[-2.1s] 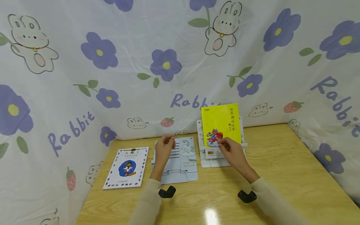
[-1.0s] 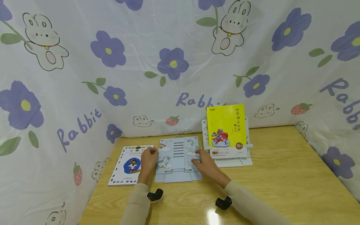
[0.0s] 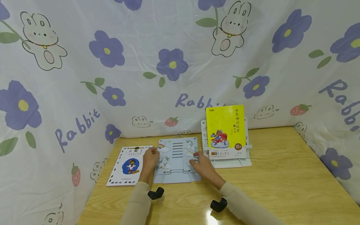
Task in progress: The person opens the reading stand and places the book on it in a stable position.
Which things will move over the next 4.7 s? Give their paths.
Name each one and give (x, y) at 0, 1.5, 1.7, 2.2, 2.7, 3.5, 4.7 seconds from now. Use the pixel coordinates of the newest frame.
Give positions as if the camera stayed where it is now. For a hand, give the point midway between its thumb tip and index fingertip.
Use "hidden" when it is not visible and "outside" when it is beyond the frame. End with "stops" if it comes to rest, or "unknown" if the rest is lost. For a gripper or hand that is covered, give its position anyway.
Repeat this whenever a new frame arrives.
light blue unicorn reading stand: (178, 159) (170, 156) (170, 157) (167, 159) (167, 160) stops
left hand: (153, 149) (147, 141) (146, 140) (144, 142) (141, 144) stops
right hand: (187, 156) (188, 152) (187, 153) (185, 156) (186, 149) (180, 147) (181, 149)

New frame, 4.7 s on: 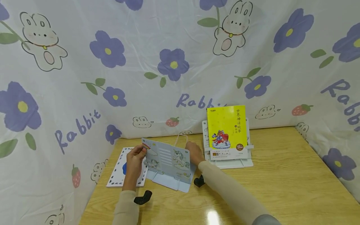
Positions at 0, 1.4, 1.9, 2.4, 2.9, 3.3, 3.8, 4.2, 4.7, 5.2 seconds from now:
light blue unicorn reading stand: (168, 163) (169, 162) (170, 161) (170, 160) (170, 160) (170, 161) (170, 161) (170, 161) (172, 157) (173, 152)
left hand: (142, 146) (146, 142) (147, 141) (147, 143) (147, 143) (147, 145) (147, 147) (147, 148) (148, 148) (149, 145)

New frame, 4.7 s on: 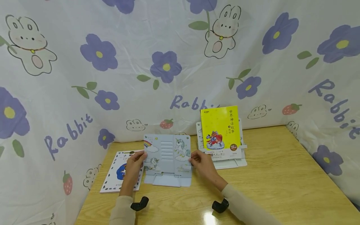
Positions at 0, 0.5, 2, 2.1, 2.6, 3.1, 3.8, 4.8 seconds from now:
light blue unicorn reading stand: (167, 159) (169, 154) (167, 150) (167, 150) (171, 149) stops
white book with blue circle picture: (120, 171) (120, 171) (120, 171) (120, 171) (120, 171) (120, 171) (125, 172) (128, 172)
left hand: (142, 151) (144, 148) (145, 144) (144, 144) (135, 150) (124, 161) (106, 169) (105, 170)
right hand: (184, 158) (185, 150) (186, 143) (186, 143) (178, 154) (164, 170) (145, 176) (140, 175)

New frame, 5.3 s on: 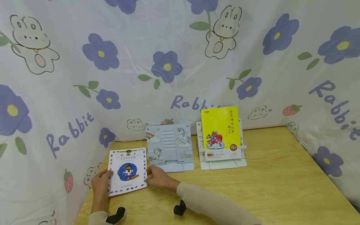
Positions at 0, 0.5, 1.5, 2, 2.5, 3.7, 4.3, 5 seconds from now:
white book with blue circle picture: (127, 171) (124, 170) (128, 164) (133, 158) (142, 150) (165, 133) (166, 130) (168, 135)
left hand: (106, 168) (104, 168) (107, 161) (113, 155) (121, 150) (144, 134) (147, 132) (149, 136)
right hand: (142, 174) (141, 169) (143, 164) (149, 157) (157, 150) (178, 137) (181, 135) (181, 138)

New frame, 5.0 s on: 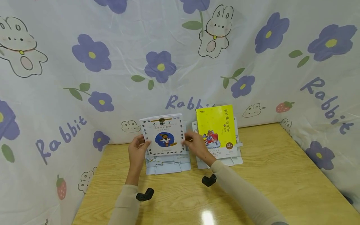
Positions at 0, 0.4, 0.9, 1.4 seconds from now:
white book with blue circle picture: (164, 136) (164, 138) (165, 141) (165, 144)

